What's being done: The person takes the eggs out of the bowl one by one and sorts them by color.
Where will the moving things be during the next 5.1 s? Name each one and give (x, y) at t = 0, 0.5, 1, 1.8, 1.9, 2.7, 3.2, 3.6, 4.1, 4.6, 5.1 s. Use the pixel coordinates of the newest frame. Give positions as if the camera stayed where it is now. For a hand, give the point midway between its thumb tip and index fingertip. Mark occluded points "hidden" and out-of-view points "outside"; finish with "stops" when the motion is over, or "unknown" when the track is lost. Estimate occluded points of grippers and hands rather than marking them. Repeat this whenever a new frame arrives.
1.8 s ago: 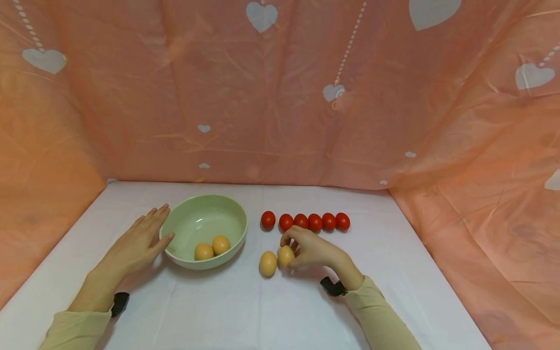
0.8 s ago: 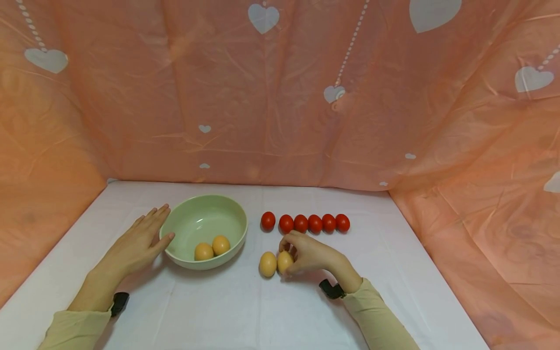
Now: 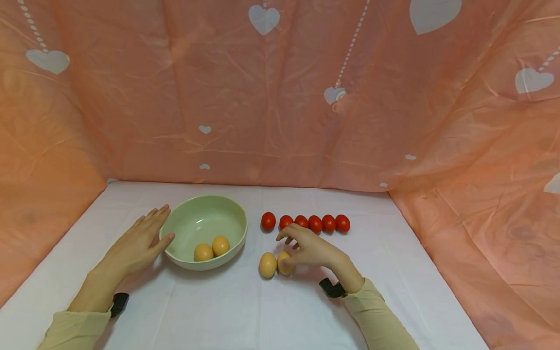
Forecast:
yellow egg: (220, 246) (220, 246) (220, 246) (219, 247) (219, 247) (217, 241) (216, 235) (219, 227) (240, 220) (274, 222) (297, 240)
right hand: (276, 253) (256, 227) (228, 229) (211, 247) (210, 246) (207, 242) (209, 234) (212, 228) (233, 219) (269, 222) (290, 239)

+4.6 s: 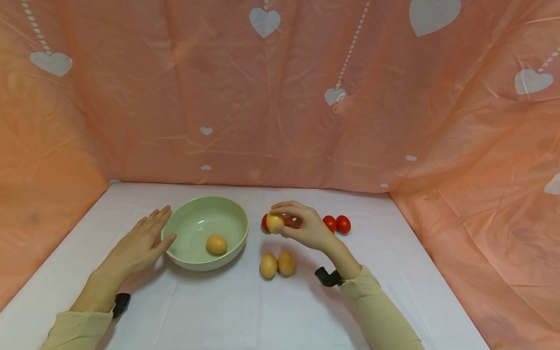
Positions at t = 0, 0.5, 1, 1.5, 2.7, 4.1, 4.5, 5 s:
yellow egg: (275, 223) (298, 240) (303, 255) (302, 260) (302, 267) stops
right hand: (270, 222) (291, 240) (296, 253) (295, 259) (293, 246) (219, 233) (210, 243) (207, 248)

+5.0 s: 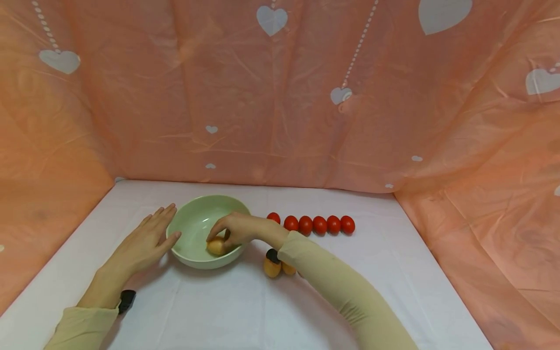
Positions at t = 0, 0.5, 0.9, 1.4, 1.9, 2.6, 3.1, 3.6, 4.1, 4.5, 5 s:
yellow egg: (217, 246) (217, 244) (218, 241) (220, 232) (231, 223) (266, 217) (294, 221) (314, 228) (320, 245) (323, 255) (323, 260)
right hand: (212, 247) (211, 244) (212, 241) (214, 232) (225, 223) (262, 219) (291, 222) (310, 229) (316, 245) (318, 254) (318, 261)

